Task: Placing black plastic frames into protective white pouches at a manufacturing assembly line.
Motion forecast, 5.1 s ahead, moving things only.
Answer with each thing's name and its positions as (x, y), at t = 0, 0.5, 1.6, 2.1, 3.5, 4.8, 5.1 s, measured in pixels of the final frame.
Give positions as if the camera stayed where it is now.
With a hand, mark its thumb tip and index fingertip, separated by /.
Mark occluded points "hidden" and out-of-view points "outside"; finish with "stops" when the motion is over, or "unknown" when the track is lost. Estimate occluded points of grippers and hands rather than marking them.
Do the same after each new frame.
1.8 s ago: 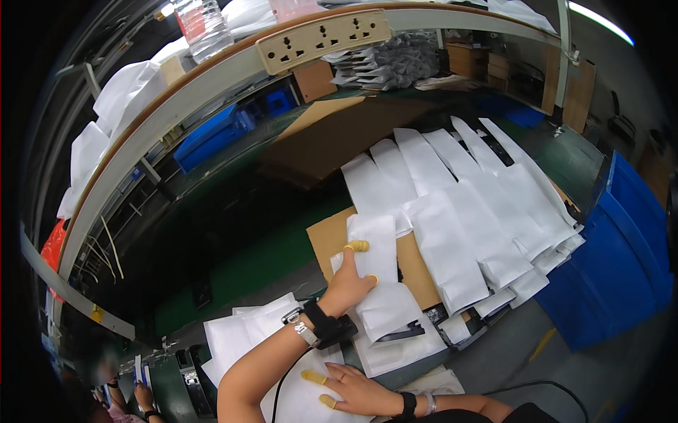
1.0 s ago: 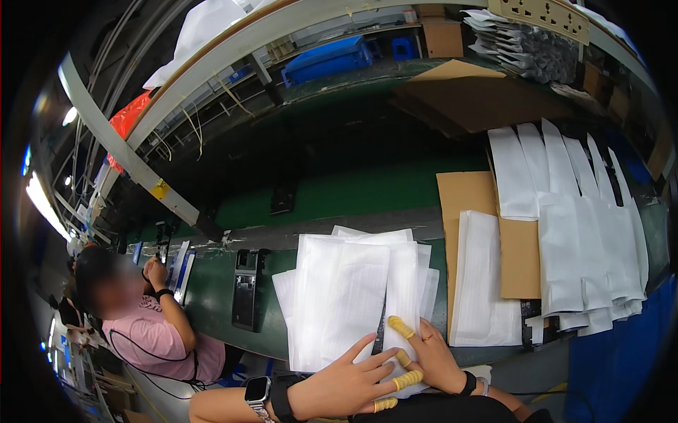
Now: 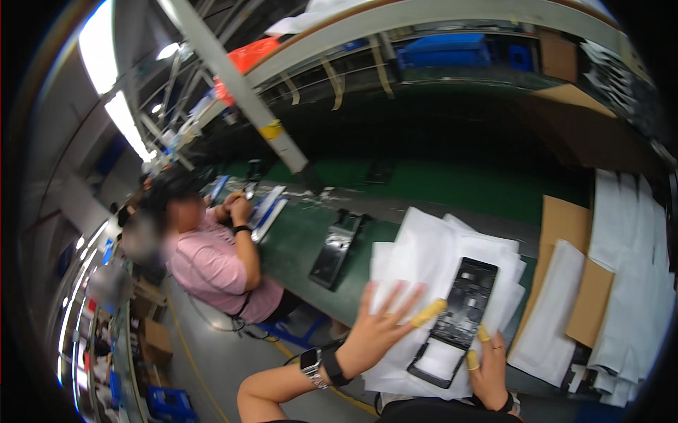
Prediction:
black plastic frame: (457, 320) (459, 319) (406, 247) (404, 255) (405, 250) (335, 277) (341, 275)
left hand: (400, 327)/(426, 304) (449, 309)/(486, 309) (338, 258)/(477, 275) (323, 230)/(464, 226) (325, 205)/(426, 189) (262, 259)/(348, 216) (260, 260)/(345, 217)

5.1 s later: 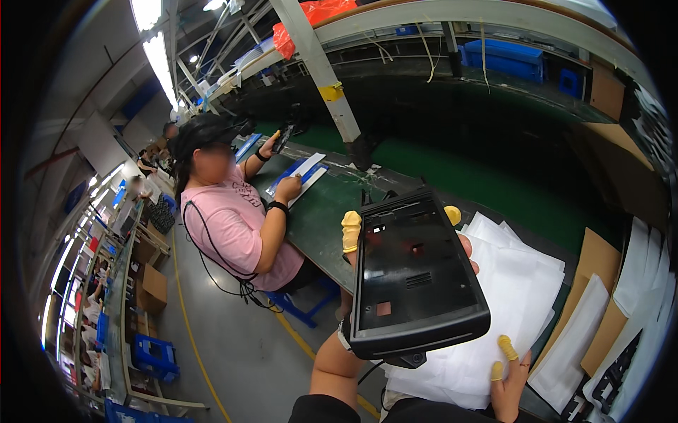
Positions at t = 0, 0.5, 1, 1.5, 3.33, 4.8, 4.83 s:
black plastic frame: (415, 270) (419, 275) (422, 269) (426, 262) hidden (486, 169) (486, 169)
white foam pouch: (631, 266) (631, 266) (631, 266) (631, 266) (596, 229) (564, 250) (550, 258)
left hand: (326, 235)/(439, 205) (348, 236)/(452, 215) unknown
right hand: (499, 362)/(505, 341) (499, 363)/(505, 340) (496, 364)/(505, 346) (495, 365)/(502, 345) (454, 377)/(457, 359) (494, 369)/(508, 345) (495, 369)/(509, 345)

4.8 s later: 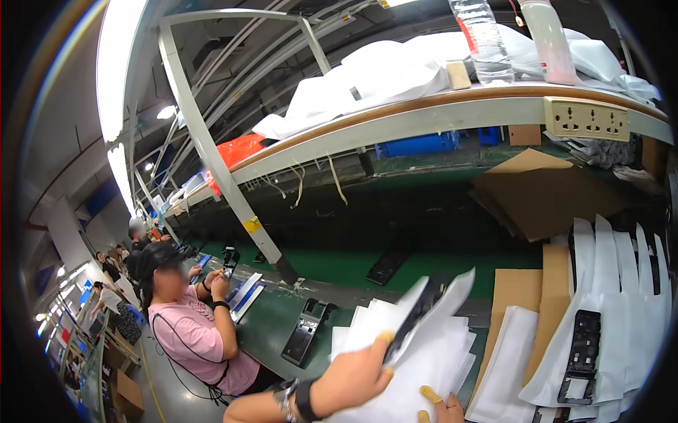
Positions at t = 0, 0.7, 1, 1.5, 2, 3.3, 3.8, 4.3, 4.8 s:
black plastic frame: (415, 315) (421, 377) (413, 378) (342, 351) (372, 326) (384, 325) (385, 326) (379, 312) (379, 323)
white foam pouch: (436, 312) (427, 358) stops
left hand: (390, 369)/(386, 336) outside/(397, 390) (400, 422)/(385, 389) (338, 369)/(366, 365) (365, 362)/(358, 339) (319, 317)/(356, 307) (337, 324)/(357, 299) (365, 371)/(358, 302) (312, 342)/(364, 315)
right hand: (427, 413)/(430, 391) (419, 416)/(437, 397) (419, 415)/(440, 392) outside/(423, 394) (410, 419)/(426, 395) (414, 416)/(429, 392) (414, 415)/(431, 391) (413, 414)/(429, 391) (416, 420)/(429, 398)

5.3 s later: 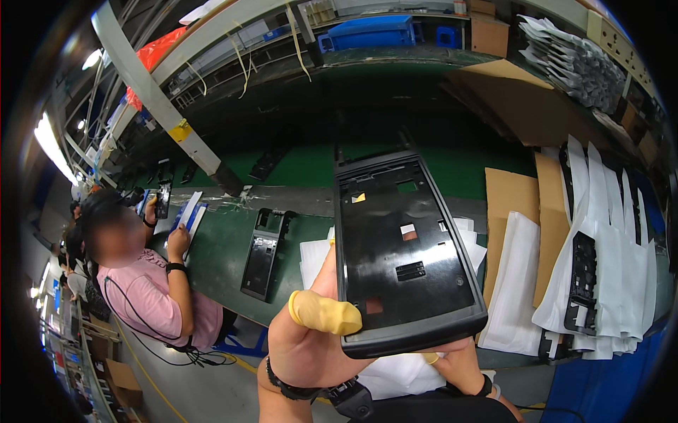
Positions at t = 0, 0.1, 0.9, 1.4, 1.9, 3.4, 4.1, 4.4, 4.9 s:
black plastic frame: (403, 249) (408, 237) (368, 157) stops
black plastic frame: (582, 283) (582, 283) (582, 283) (582, 283) (575, 288) (384, 313) (341, 274) (353, 275) (367, 273)
white foam pouch: (557, 277) (557, 277) (557, 277) (559, 270) (554, 287) (458, 257) stops
left hand: (308, 300)/(365, 220) (352, 290)/(380, 208) (477, 147)/(459, 135) (551, 273)/(537, 235) (561, 270)/(554, 246) (384, 286)/(434, 276) (346, 293)/(388, 259) (314, 280)/(386, 244) (277, 243)/(373, 203)
right hand: (422, 351)/(433, 323) (425, 350)/(435, 321) (417, 349)/(427, 320) (414, 345)/(424, 312) (416, 345)/(427, 319) (436, 344)/(451, 307) (429, 349)/(429, 320) (430, 349)/(430, 320) (434, 345)/(433, 317)

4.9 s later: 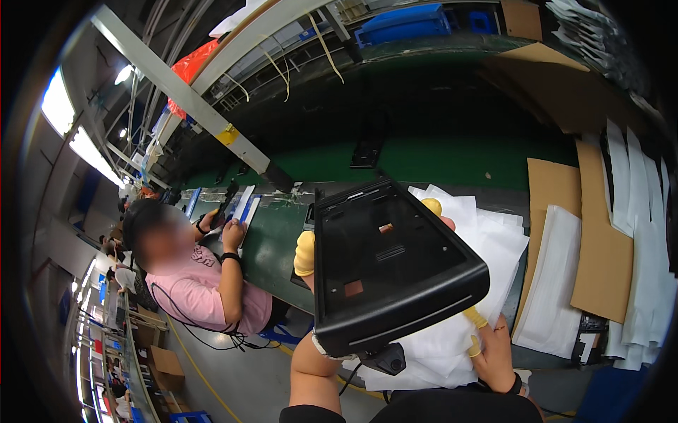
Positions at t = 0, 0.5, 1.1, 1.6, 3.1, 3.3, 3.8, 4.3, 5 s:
black plastic frame: (390, 264) (369, 280) (366, 291) (377, 290) (422, 130) (414, 137) (393, 155) stops
white foam pouch: (620, 178) (620, 178) (620, 178) (620, 178) (620, 178) (620, 178) (614, 180) (569, 163) (477, 292)
left hand: (314, 237)/(405, 199) (287, 233)/(406, 204) (305, 236)/(419, 210) (309, 242)/(426, 206) (426, 156)/(405, 142) (460, 126)/(445, 113) (608, 219)/(602, 198) (547, 153)/(544, 138) (451, 345)/(448, 301)
right hand: (470, 340)/(471, 312) (471, 339)/(471, 311) (472, 338)/(472, 310) (474, 339)/(472, 312) (462, 341)/(467, 311) (457, 341)/(464, 308) (451, 343)/(459, 314) (461, 340)/(469, 309) (464, 340)/(474, 313)

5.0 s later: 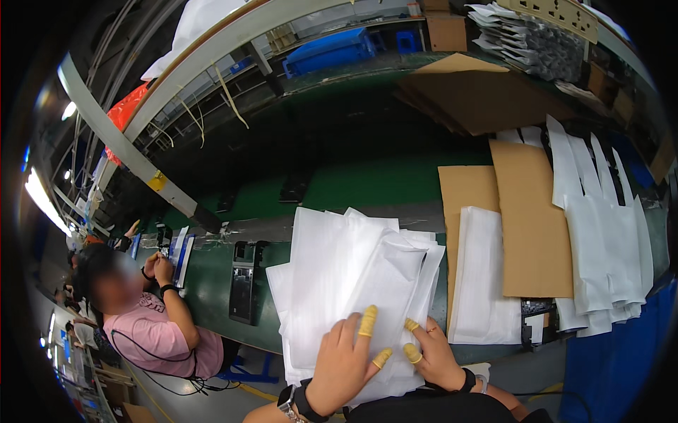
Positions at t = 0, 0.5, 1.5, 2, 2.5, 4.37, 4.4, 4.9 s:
black plastic frame: hidden (381, 300) (329, 280) (259, 266) (279, 263) (340, 288) stops
white foam pouch: (387, 301) (347, 284) (355, 292) (355, 292) (355, 292) hidden hidden hidden
left hand: (385, 355)/(369, 314) (329, 323)/(315, 301) (322, 303)/(325, 291) (277, 339)/(264, 297) (311, 354)/(293, 306) (272, 314)/(317, 275) (272, 316)/(318, 277) (279, 337)/(308, 277)
right hand: (400, 348)/(404, 321) (391, 345)/(402, 319) (391, 346)/(401, 315) (405, 336)/(395, 311) (403, 339)/(396, 315) stops

